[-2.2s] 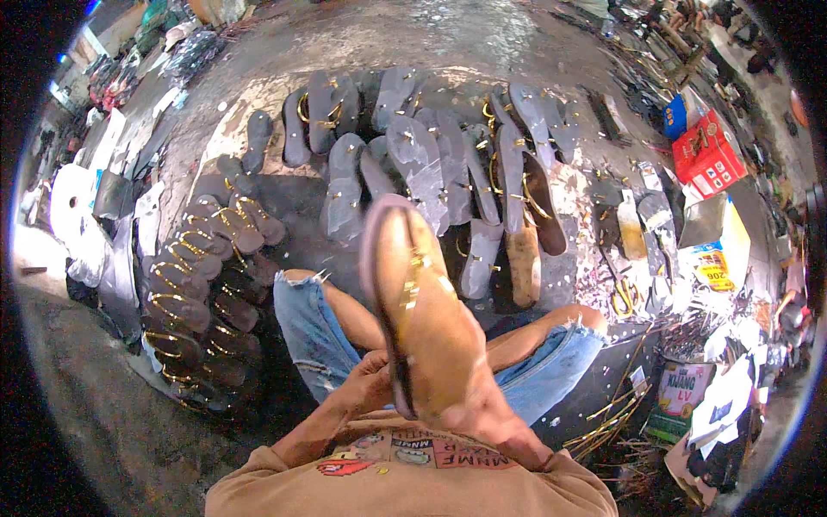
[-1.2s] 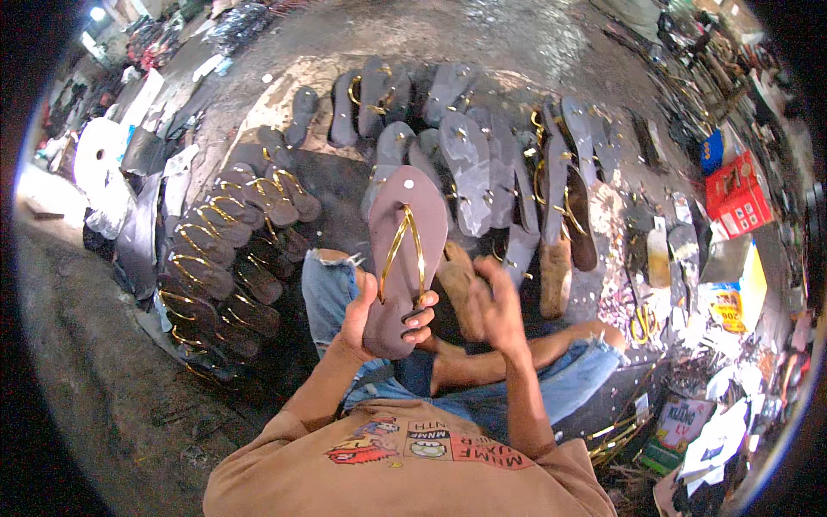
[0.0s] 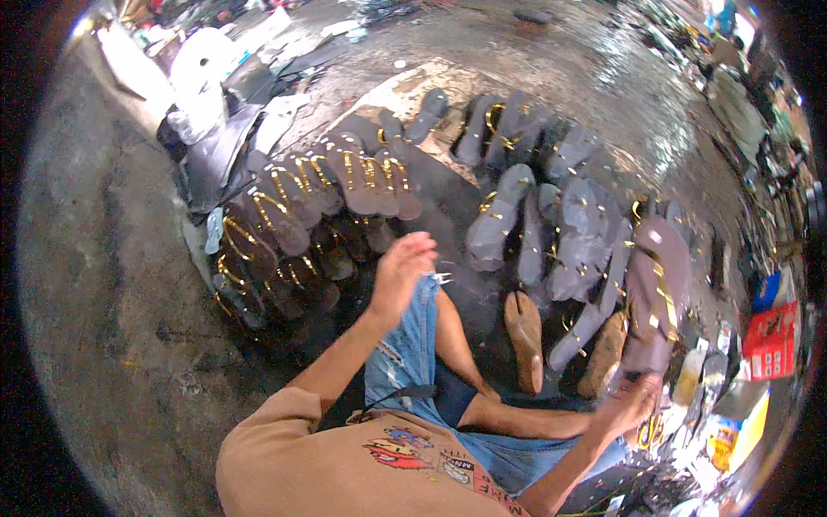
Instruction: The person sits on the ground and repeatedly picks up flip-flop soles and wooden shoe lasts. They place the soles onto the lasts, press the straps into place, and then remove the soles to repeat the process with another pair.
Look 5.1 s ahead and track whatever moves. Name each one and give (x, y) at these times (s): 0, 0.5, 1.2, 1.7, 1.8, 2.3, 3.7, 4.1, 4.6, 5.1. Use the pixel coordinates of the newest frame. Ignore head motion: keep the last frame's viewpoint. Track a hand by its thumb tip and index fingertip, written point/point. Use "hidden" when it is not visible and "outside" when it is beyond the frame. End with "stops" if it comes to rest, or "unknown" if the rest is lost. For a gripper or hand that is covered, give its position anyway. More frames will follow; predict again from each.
wooden shoe last with toe slot: (525, 339) (525, 339) (525, 339) (524, 332) (524, 338) (507, 365) (467, 394) (519, 372) (537, 378) (537, 354)
mauve flip-flop with gold straps: (654, 300) (592, 415) (568, 405) (487, 294) (475, 284) (494, 297) (520, 396) (576, 353) (535, 357) (527, 326)
left hand: (426, 262)/(421, 231) (539, 407)/(574, 402) (504, 403)/(528, 396) (459, 220)/(478, 200) (447, 209)/(457, 187) (473, 248)/(475, 218) (405, 381)/(465, 403) (509, 418)/(511, 349) (498, 373)/(483, 380) (512, 362)/(528, 368)
right hand: (635, 380)/(645, 377) (557, 411)/(586, 379) (518, 413)/(536, 391) (511, 372)/(538, 337) (511, 375)/(539, 343) (511, 418)/(531, 380) (498, 447)/(480, 460) (513, 406)/(507, 391) (507, 442)/(500, 395) (490, 442)/(561, 360)

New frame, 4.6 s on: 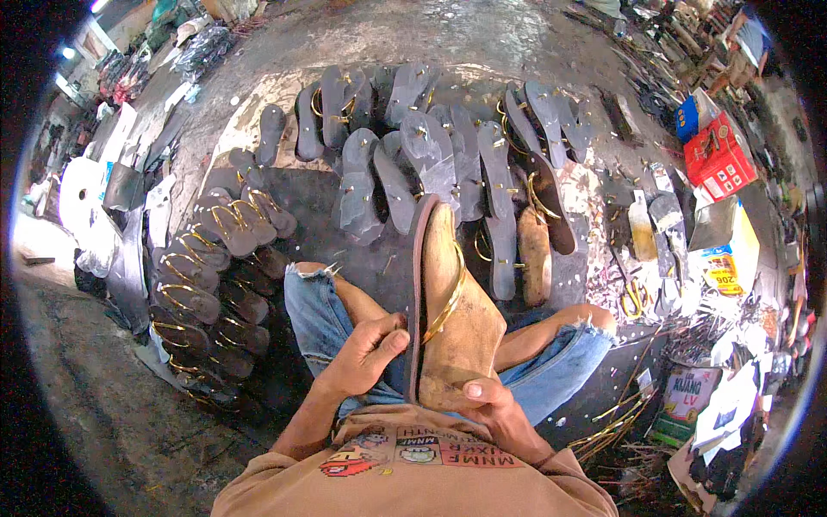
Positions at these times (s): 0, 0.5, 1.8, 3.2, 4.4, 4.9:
wooden shoe last with toe slot: (457, 317) (422, 299) (453, 258) (453, 258) (453, 258) (454, 274)
mauve flip-flop with gold straps: (417, 304) (379, 283) (444, 318) (221, 241) stops
mauve flip-flop with gold straps: (495, 169) (495, 169) (495, 169) (445, 308) (460, 320) (366, 268)
left hand: (406, 332)/(404, 344) (424, 314)/(450, 310) (408, 363)/(410, 342) (424, 332)/(460, 327) (445, 333)/(459, 316) (330, 206)/(337, 178)
right hand: (462, 391)/(441, 348) (429, 403)/(462, 290) (474, 307)/(479, 253) (476, 323)/(481, 276) (478, 332)/(478, 304) (443, 308)/(474, 272)

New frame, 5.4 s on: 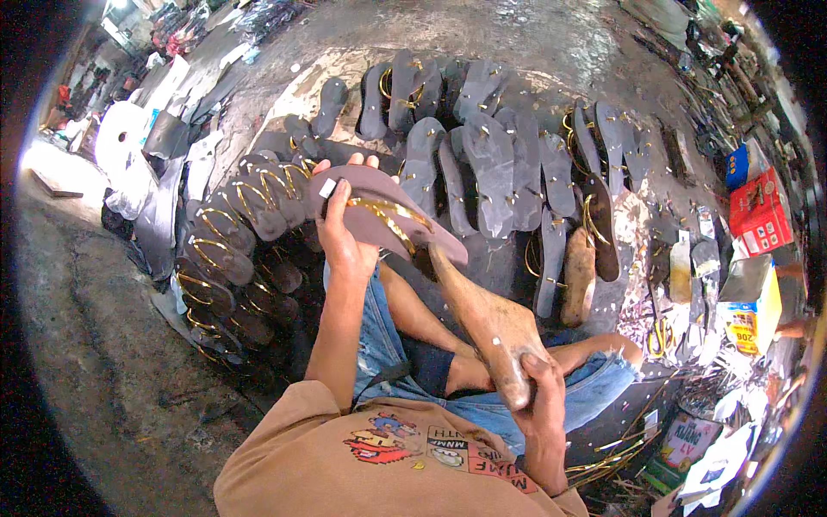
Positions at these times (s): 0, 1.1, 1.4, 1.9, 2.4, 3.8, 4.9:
wooden shoe last with toe slot: (488, 326) (436, 316) (436, 368) (498, 411) (501, 310) (499, 300) (510, 283)
mauve flip-flop with gold straps: (388, 217) (447, 276) (477, 350) (543, 351) (486, 273) (412, 238) (339, 196)
left hand: (348, 185)/(330, 159) (415, 296)/(445, 299) (387, 352)/(435, 359) (438, 415)/(480, 391) (472, 308)/(478, 312) (383, 240)/(429, 242) (343, 252)/(336, 240)
right hand: (528, 357)/(517, 336) (460, 357)/(470, 323) (483, 387)/(460, 393) (482, 392)/(474, 401) (455, 387)/(516, 308) (490, 339)/(518, 289) (495, 249)/(509, 200)

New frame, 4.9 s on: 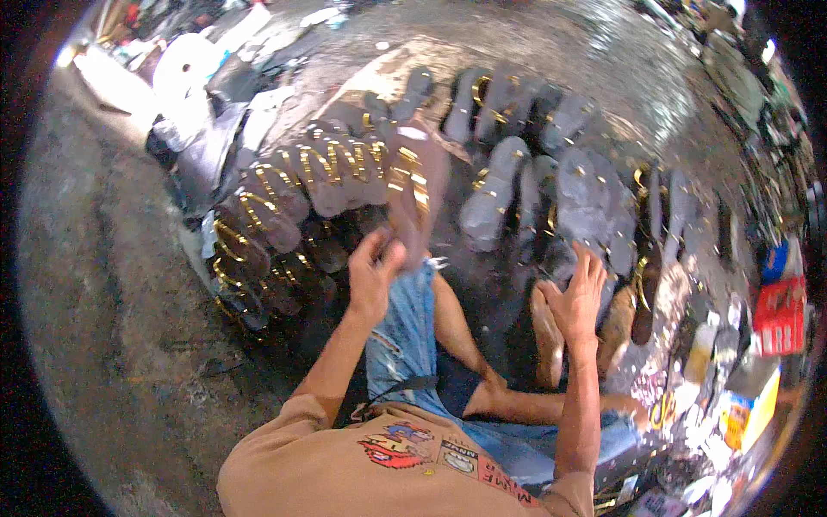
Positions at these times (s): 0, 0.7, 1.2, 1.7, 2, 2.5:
mauve flip-flop with gold straps: (413, 194) (337, 185) stops
mauve flip-flop with gold straps: (607, 213) (504, 276) (536, 383) (522, 390) (442, 268) (458, 245)
wooden shoe last: (616, 331) (616, 331) (616, 331) (616, 331) (613, 332) (580, 347)
left hand: (401, 251)/(394, 235) (493, 289)/(486, 234) (534, 396)/(562, 389) (497, 393)/(532, 381) (451, 248)/(471, 206) (439, 189)/(446, 156)
right hand: (548, 287)/(576, 244) (549, 345)/(555, 320) (559, 397)/(573, 382) (522, 401)/(544, 381) (598, 344)/(627, 339) (573, 411)/(601, 374)

